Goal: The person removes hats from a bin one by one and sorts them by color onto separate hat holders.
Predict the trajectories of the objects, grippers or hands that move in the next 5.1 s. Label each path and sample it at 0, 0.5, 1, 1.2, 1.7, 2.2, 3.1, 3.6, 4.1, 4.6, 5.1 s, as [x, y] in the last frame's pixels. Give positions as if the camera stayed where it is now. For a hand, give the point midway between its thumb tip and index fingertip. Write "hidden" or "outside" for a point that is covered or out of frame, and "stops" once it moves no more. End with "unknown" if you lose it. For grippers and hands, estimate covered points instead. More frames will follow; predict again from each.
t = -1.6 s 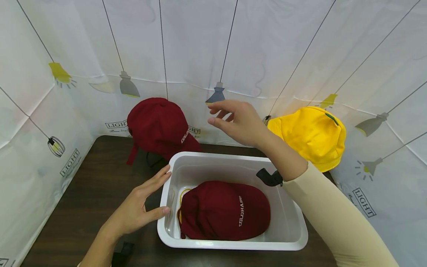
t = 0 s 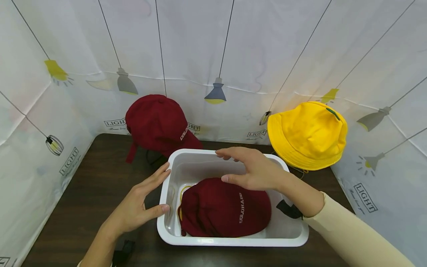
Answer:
right hand: [225, 165] [222, 184] [221, 196] [222, 197] [223, 199] [223, 199] [224, 200] [223, 199] [224, 197] [226, 191] [227, 188]

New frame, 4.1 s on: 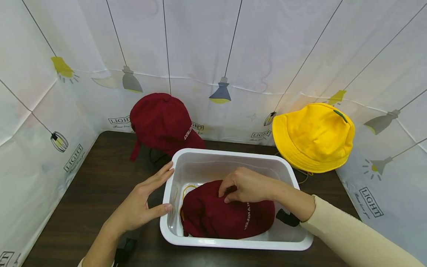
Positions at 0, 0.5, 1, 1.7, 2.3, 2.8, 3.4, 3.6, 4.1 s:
maroon baseball cap: [226, 211] [226, 207] [226, 205] [229, 201] [230, 194] [230, 182] [229, 171] [226, 165] [221, 149]
right hand: [227, 198] [230, 192] [231, 189] [235, 184] [239, 175] [245, 162] [249, 149] [248, 142] [244, 123]

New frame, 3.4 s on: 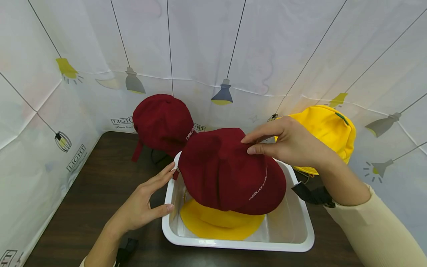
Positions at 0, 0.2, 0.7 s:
maroon baseball cap: [231, 171] [228, 165] [223, 150]
right hand: [251, 150] [250, 143] [247, 124]

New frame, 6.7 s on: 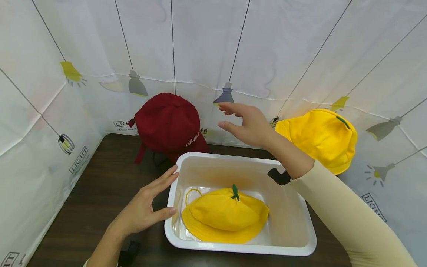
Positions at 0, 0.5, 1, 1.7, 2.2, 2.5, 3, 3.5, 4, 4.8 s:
right hand: [224, 115] [239, 128] [246, 145] [237, 168] [231, 179] [231, 186] [231, 194] [232, 199] [233, 200] [240, 193]

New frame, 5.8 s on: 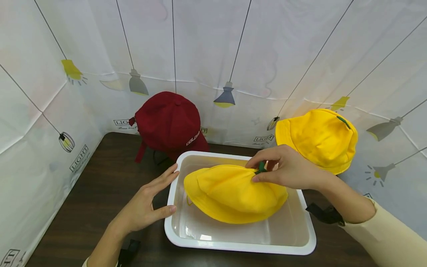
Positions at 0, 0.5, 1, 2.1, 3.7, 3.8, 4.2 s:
yellow bucket hat: [236, 194] [243, 182] [260, 167] [308, 136] hidden hidden [377, 98]
right hand: [254, 174] [268, 162] [286, 144] [343, 105] unknown

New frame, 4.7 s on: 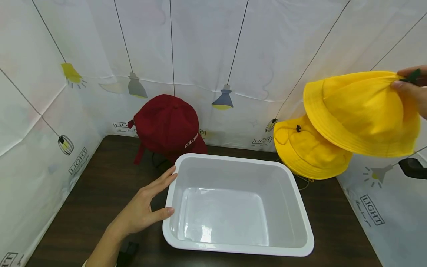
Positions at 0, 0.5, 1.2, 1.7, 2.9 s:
yellow bucket hat: [364, 113] [347, 125] [336, 132] [331, 135] [327, 139]
right hand: [399, 77] [376, 91] [362, 104] [353, 113] [345, 118]

